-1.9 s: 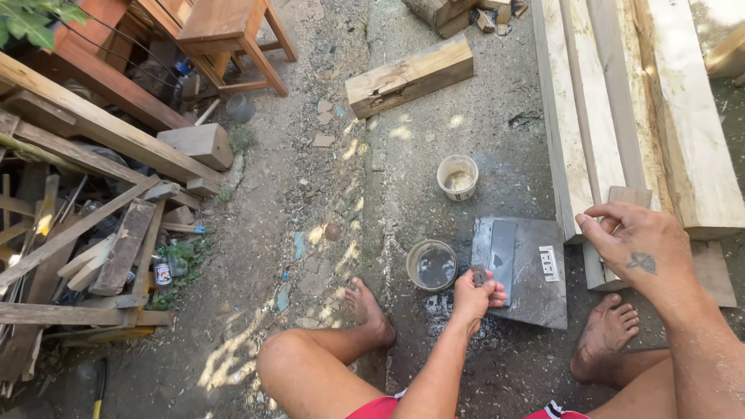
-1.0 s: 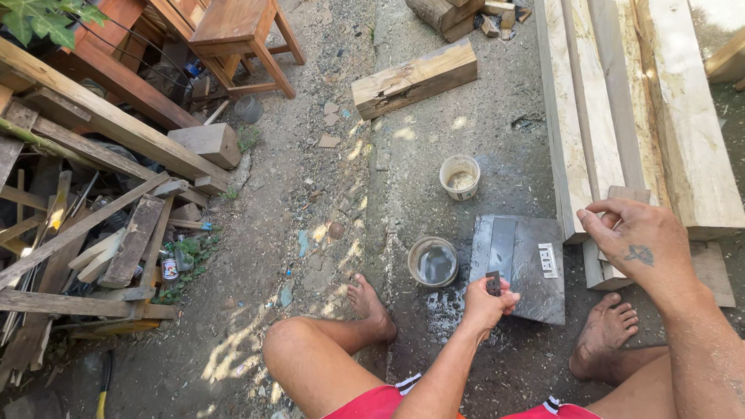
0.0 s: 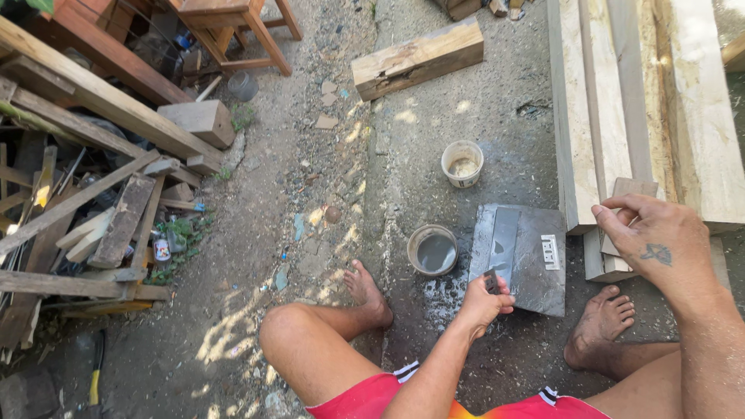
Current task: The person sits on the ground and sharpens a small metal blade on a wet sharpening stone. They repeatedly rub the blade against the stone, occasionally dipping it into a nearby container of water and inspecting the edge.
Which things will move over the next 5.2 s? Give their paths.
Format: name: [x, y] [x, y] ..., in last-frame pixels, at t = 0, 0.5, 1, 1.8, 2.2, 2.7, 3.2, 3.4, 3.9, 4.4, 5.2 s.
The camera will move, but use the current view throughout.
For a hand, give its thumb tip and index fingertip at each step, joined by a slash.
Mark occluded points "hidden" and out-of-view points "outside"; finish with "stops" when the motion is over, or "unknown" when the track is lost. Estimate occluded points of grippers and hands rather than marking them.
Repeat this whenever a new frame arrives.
small dark slotted metal blade: [491, 283] [481, 279] [477, 280] [476, 281] [504, 289] [503, 284] [496, 279] [492, 276] [494, 263] [489, 256] [446, 228]
left hand: [510, 299]/[504, 287] [492, 279]/[494, 277] [497, 282]/[487, 277] [490, 284]/[481, 265] [498, 273]/[515, 258] [493, 265]/[517, 253] [486, 255]/[508, 249] [490, 268]/[492, 253] [487, 263]/[482, 259] [481, 256]/[476, 255] [447, 237]/[448, 229]
right hand: [597, 214]/[606, 208] [606, 207]/[616, 207] [602, 211]/[611, 206] [604, 218]/[611, 211] [628, 199]/[635, 199] [631, 196]/[635, 196] [632, 198]/[637, 197] [629, 198]/[632, 198] [628, 202]/[635, 204] [627, 214]/[636, 214] [631, 229]/[641, 226]

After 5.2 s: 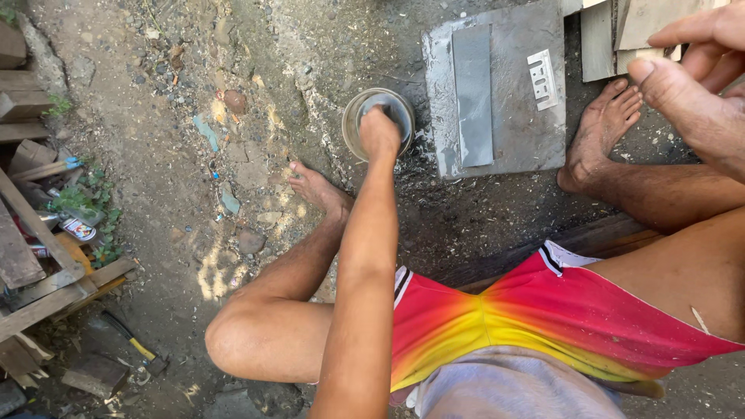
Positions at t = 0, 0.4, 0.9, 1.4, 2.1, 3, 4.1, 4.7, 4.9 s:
small dark slotted metal blade: [381, 111] [404, 138] [471, 145] [472, 144] [487, 108] [477, 167] [481, 109] [473, 180] [473, 163]
left hand: [386, 124]/[383, 111] [425, 144]/[406, 126] [469, 163]/[461, 133] [477, 164]/[461, 139] [481, 136]/[476, 113] [478, 155]/[473, 132] [483, 124]/[477, 104] [478, 173]/[475, 151] [475, 172]/[467, 151]
right hand: [648, 78]/[665, 62] [642, 81]/[651, 53] [668, 84]/[705, 88] [656, 66]/[706, 74] [660, 76]/[687, 48] [711, 64]/[740, 40] [681, 73]/[703, 49] [684, 90]/[711, 80] [697, 81]/[718, 65]

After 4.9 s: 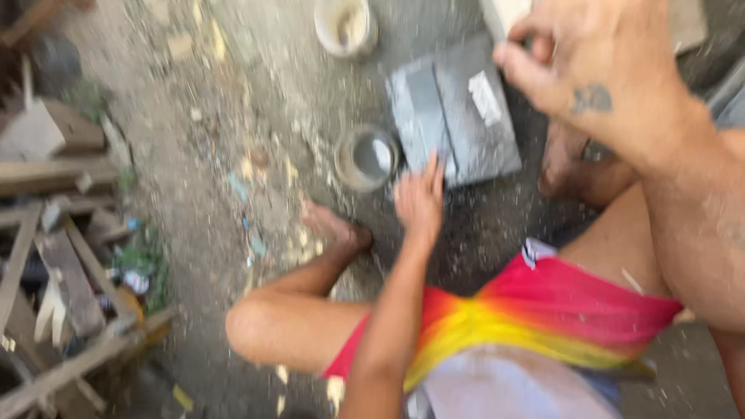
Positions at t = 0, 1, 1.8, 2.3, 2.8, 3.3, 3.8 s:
small dark slotted metal blade: [440, 162] [441, 158] [438, 118] [442, 166] [435, 142] [430, 138] [443, 173]
left hand: [442, 169]/[434, 152] [442, 169]/[434, 149] [440, 136]/[433, 115] [445, 171]/[439, 152] [435, 156]/[429, 139] [434, 159]/[426, 142] [445, 176]/[442, 160]
right hand: [506, 57]/[519, 44] [508, 48]/[527, 39] [497, 75]/[512, 59] [513, 67]/[528, 53] [510, 57]/[528, 43] [517, 65]/[536, 56] [532, 47]/[552, 43]

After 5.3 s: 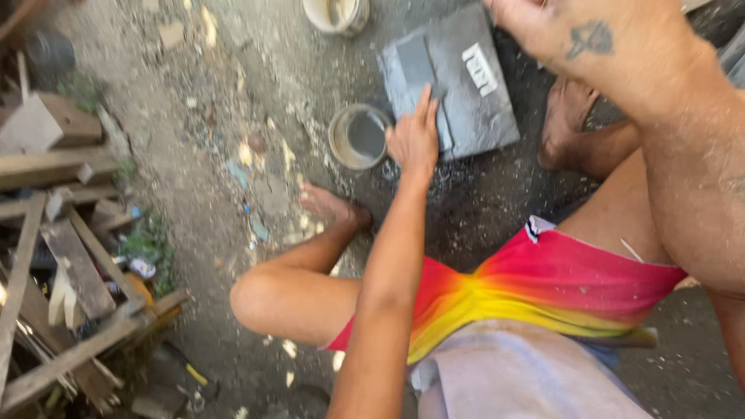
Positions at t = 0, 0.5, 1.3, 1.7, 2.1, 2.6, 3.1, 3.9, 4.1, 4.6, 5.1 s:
small dark slotted metal blade: [434, 95] [439, 175] [426, 113] [433, 128] [438, 182] [445, 160] [431, 130] [445, 168] [438, 135] [424, 99] [430, 158]
left hand: [433, 111]/[425, 95] [444, 174]/[430, 151] [428, 127]/[418, 112] [436, 143]/[423, 128] [441, 172]/[432, 158] [444, 158]/[433, 141] [435, 153]/[423, 139] [447, 156]/[436, 138] [444, 158]/[430, 142] [429, 138]/[420, 124] [433, 162]/[424, 145]
right hand: [506, 27]/[527, 25] [516, 43]/[529, 28] [497, 47]/[516, 42] [504, 46]/[520, 38] [506, 51]/[518, 40] [503, 39]/[513, 29] [485, 76]/[498, 67] [498, 32]/[511, 17] [492, 46]/[505, 32] [490, 68]/[502, 54] [494, 44]/[508, 33]

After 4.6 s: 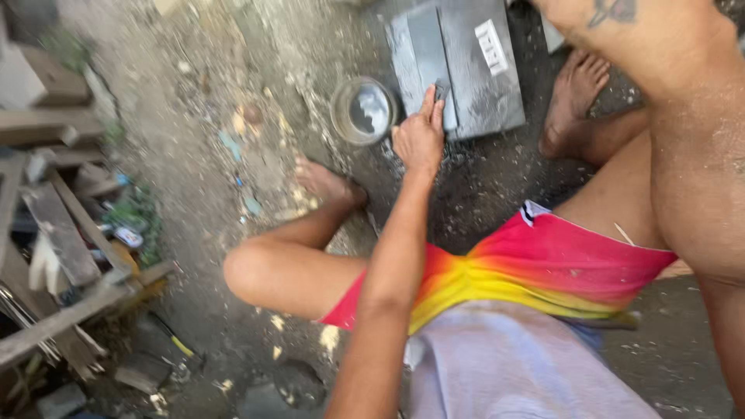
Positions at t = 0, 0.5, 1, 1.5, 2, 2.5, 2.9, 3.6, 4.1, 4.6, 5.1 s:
small dark slotted metal blade: [439, 94] [440, 153] [453, 176] [439, 134] [453, 165] [456, 167] [451, 131] [427, 126] [371, 130] [373, 127] [401, 139]
left hand: [441, 133]/[432, 119] [443, 157]/[434, 140] [456, 185]/[445, 168] [439, 146]/[431, 131] [454, 170]/[446, 156] [458, 173]/[448, 159] [453, 143]/[442, 131] [424, 129]/[418, 113] [378, 143]/[374, 140] [383, 135]/[382, 132] [412, 140]/[414, 133]
right hand: [514, 59]/[527, 47] [520, 35]/[535, 26] [512, 49]/[524, 39] [524, 37]/[538, 35] [507, 55]/[522, 43] [508, 25]/[527, 18] [503, 69]/[522, 64] [512, 33]/[523, 24] [540, 41]/[551, 32] [526, 37]/[531, 24] [526, 37]/[539, 36]

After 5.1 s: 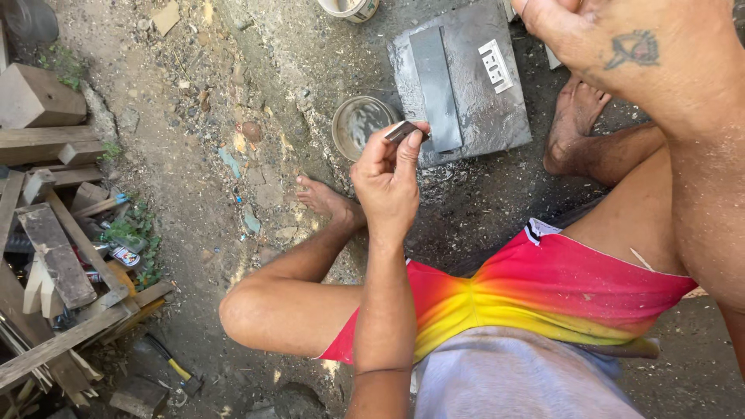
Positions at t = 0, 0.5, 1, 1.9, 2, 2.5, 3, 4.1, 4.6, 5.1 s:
small dark slotted metal blade: [403, 133] [430, 153] [438, 183] [419, 180] [425, 183] [416, 192] [420, 214] [421, 194] [412, 192] [358, 118]
left hand: [415, 134]/[416, 126] [431, 145]/[429, 137] [439, 190]/[425, 180] [409, 182]/[394, 148] [413, 182]/[405, 150] [406, 196]/[398, 148] [393, 204]/[409, 177] [432, 202]/[411, 154] [429, 188]/[407, 157] [367, 119]/[360, 114]
right hand: [548, 13]/[561, 11] [545, 27]/[558, 29] [534, 24]/[550, 27] [523, 17]/[544, 27] [524, 18]/[545, 28] [539, 24]/[554, 35] [542, 29]/[556, 42] [569, 32]/[579, 44] unknown

